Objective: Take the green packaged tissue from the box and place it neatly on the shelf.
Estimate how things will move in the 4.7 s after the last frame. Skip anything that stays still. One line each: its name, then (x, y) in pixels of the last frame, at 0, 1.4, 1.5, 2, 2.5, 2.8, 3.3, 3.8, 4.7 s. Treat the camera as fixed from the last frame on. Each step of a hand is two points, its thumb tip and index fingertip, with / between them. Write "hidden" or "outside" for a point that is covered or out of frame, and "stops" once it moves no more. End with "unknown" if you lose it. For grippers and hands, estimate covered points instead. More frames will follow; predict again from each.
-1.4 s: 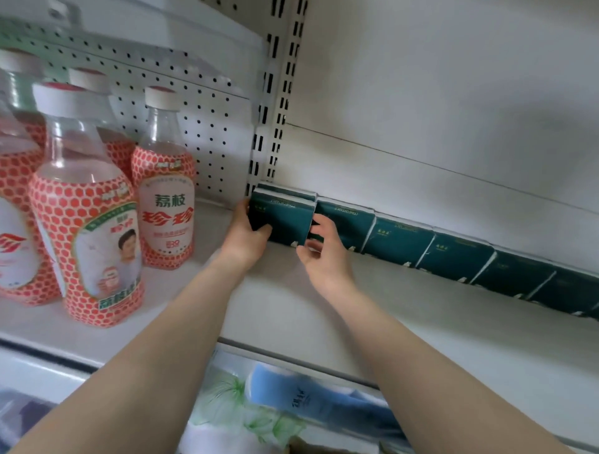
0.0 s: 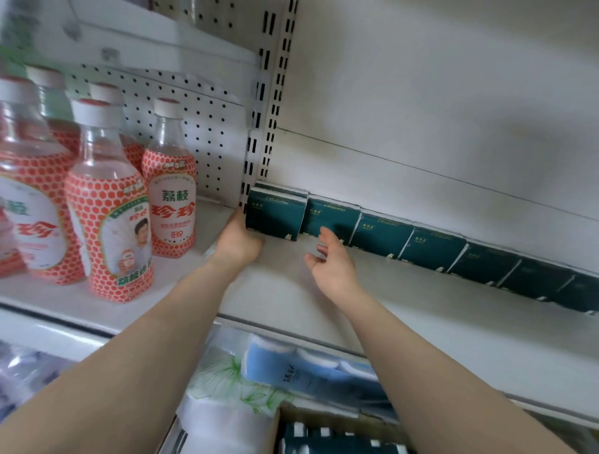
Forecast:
green tissue pack: hidden outside (387, 431) (356, 286) (336, 237) (330, 234) (331, 229) stops
left hand: (261, 234)/(257, 209) (351, 436)/(342, 376) (355, 411)/(338, 343) (323, 290)/(311, 261) (310, 251)/(310, 218) (303, 251)/(304, 223) (308, 257)/(302, 223) (309, 266)/(308, 232) outside/(314, 436)
right hand: (308, 255)/(321, 228) (403, 443)/(404, 421) (413, 423)/(409, 396) (381, 289)/(399, 279) (353, 251)/(365, 241) (347, 253)/(356, 240) (351, 258)/(356, 236) (359, 268)/(369, 245) (388, 448)/(381, 448)

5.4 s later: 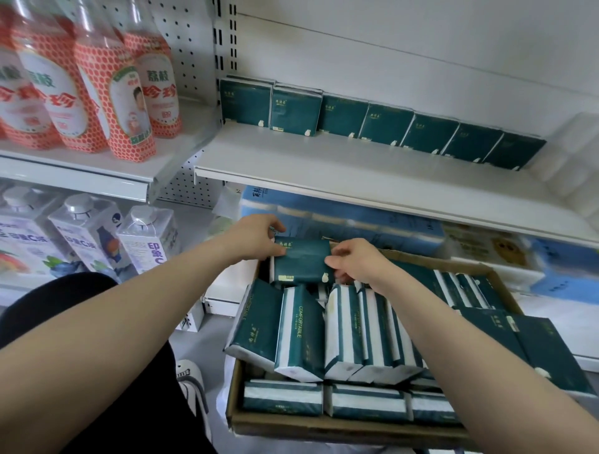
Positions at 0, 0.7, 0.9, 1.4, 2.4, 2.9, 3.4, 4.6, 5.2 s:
green tissue pack: (302, 261) (344, 162) (353, 146) (349, 123) (343, 121) stops
green tissue pack: (399, 280) (399, 280) (399, 280) (399, 280) (399, 280) (399, 280) (399, 280) (412, 222) (407, 155)
left hand: (288, 249)/(284, 228) (325, 148)/(313, 139) (332, 141)/(324, 128) (324, 133)/(326, 107) (321, 138)/(322, 116) (325, 143)/(329, 119) (350, 235)/(355, 219) (394, 220)/(379, 207) (389, 165)/(378, 145)
right hand: (326, 258)/(330, 257) (374, 167)/(377, 162) (380, 151)/(384, 145) (365, 134)/(372, 126) (358, 146)/(365, 127) (372, 154)/(379, 130) (384, 222)/(380, 205) (443, 214)/(442, 208) (431, 163)/(433, 147)

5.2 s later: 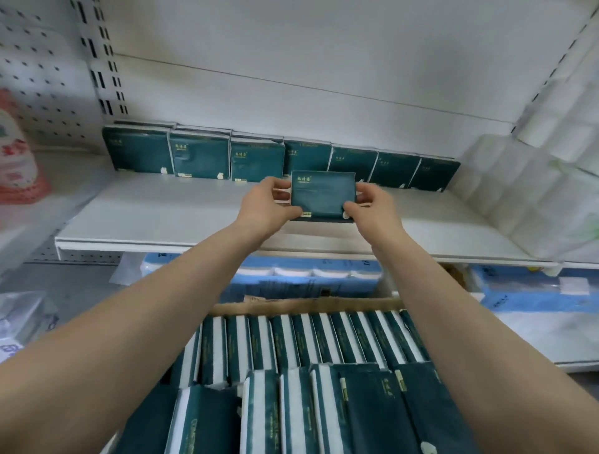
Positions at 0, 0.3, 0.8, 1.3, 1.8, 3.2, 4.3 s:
green tissue pack: (323, 195) (316, 177) (312, 171) stops
green tissue pack: hidden hidden hidden hidden hidden (511, 419) (376, 215)
left hand: (303, 209)/(290, 187) (290, 190)/(285, 169) (293, 189)/(288, 164) (297, 192)/(286, 165) (297, 200)/(295, 176) (467, 382)/(456, 357) (354, 223)/(341, 204)
right hand: (348, 202)/(348, 184) (337, 191)/(343, 169) (328, 186)/(337, 167) (322, 192)/(327, 171) (336, 202)/(338, 179) (526, 429)/(535, 428) (402, 220)/(406, 216)

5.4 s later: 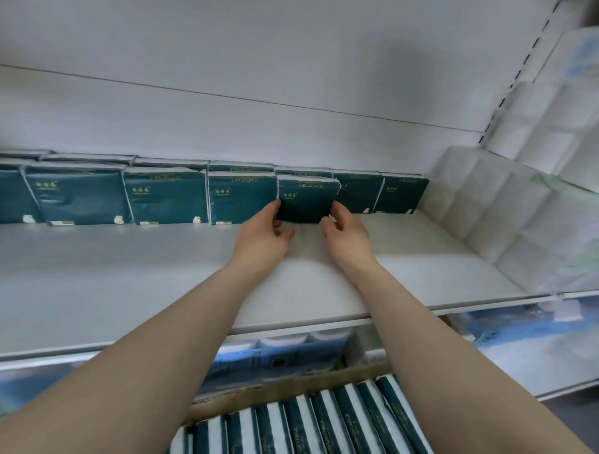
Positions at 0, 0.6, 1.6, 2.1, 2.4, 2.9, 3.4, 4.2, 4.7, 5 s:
green tissue pack: outside outside outside outside (428, 431) (400, 272) (376, 210) (362, 200) stops
left hand: (289, 226)/(282, 200) (296, 247)/(301, 226) outside outside/(398, 445) (385, 441)/(382, 414) (363, 288)/(355, 266) (358, 232)/(348, 206) (349, 226)/(336, 201) (360, 237)/(359, 225) (405, 310)/(408, 289)
right hand: (325, 217)/(329, 202) (357, 237)/(360, 213) outside outside outside/(509, 436) (443, 281)/(437, 261) (393, 225)/(410, 195) (384, 223)/(384, 203) (400, 239)/(404, 213) (438, 301)/(436, 264)

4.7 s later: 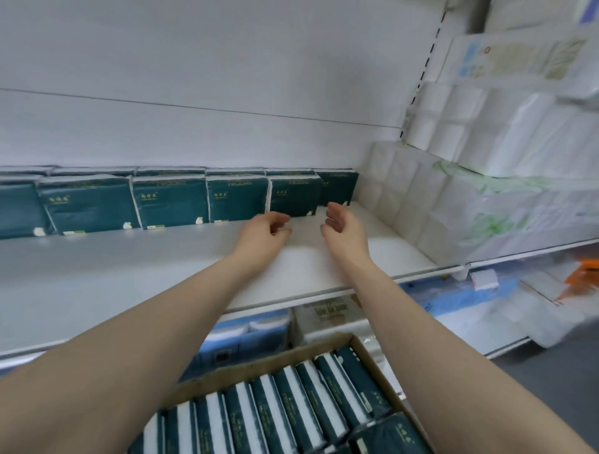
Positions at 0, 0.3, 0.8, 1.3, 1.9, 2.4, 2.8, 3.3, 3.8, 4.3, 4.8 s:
green tissue pack: (391, 437) (391, 437) (391, 437) (389, 430) (379, 312) (345, 218) (347, 205) (342, 197) stops
left hand: (288, 228)/(289, 218) (314, 287)/(319, 269) (376, 453)/(371, 420) outside/(361, 415) (351, 348)/(340, 325) (330, 245)/(313, 219) (339, 229)/(330, 207) (334, 221)/(329, 205) (339, 226)/(323, 194) (337, 240)/(331, 211) (363, 347)/(369, 315)
right hand: (326, 227)/(330, 204) (348, 277)/(348, 245) (422, 451)/(420, 430) outside (426, 363)/(453, 325) (379, 233)/(377, 217) (367, 214)/(370, 201) (355, 207)/(361, 192) (351, 214)/(354, 192) (365, 228)/(366, 206) (386, 333)/(377, 300)

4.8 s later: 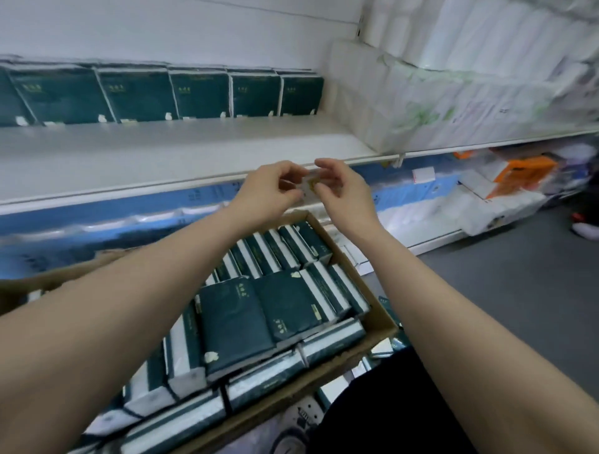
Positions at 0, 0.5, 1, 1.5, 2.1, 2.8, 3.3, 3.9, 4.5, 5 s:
green tissue pack: (288, 304) (288, 304) (292, 306) (302, 234) (130, 164) outside outside outside outside outside
left hand: (302, 192)/(308, 173) (277, 282)/(270, 271) (282, 287)/(270, 274) (290, 232)/(264, 217) (104, 176)/(71, 165) outside outside outside outside (61, 289)/(73, 270)
right hand: (321, 186)/(315, 163) (307, 287)/(311, 282) (297, 293)/(309, 283) (319, 232)/(341, 206) (175, 168)/(187, 161) outside outside outside outside (79, 278)/(91, 249)

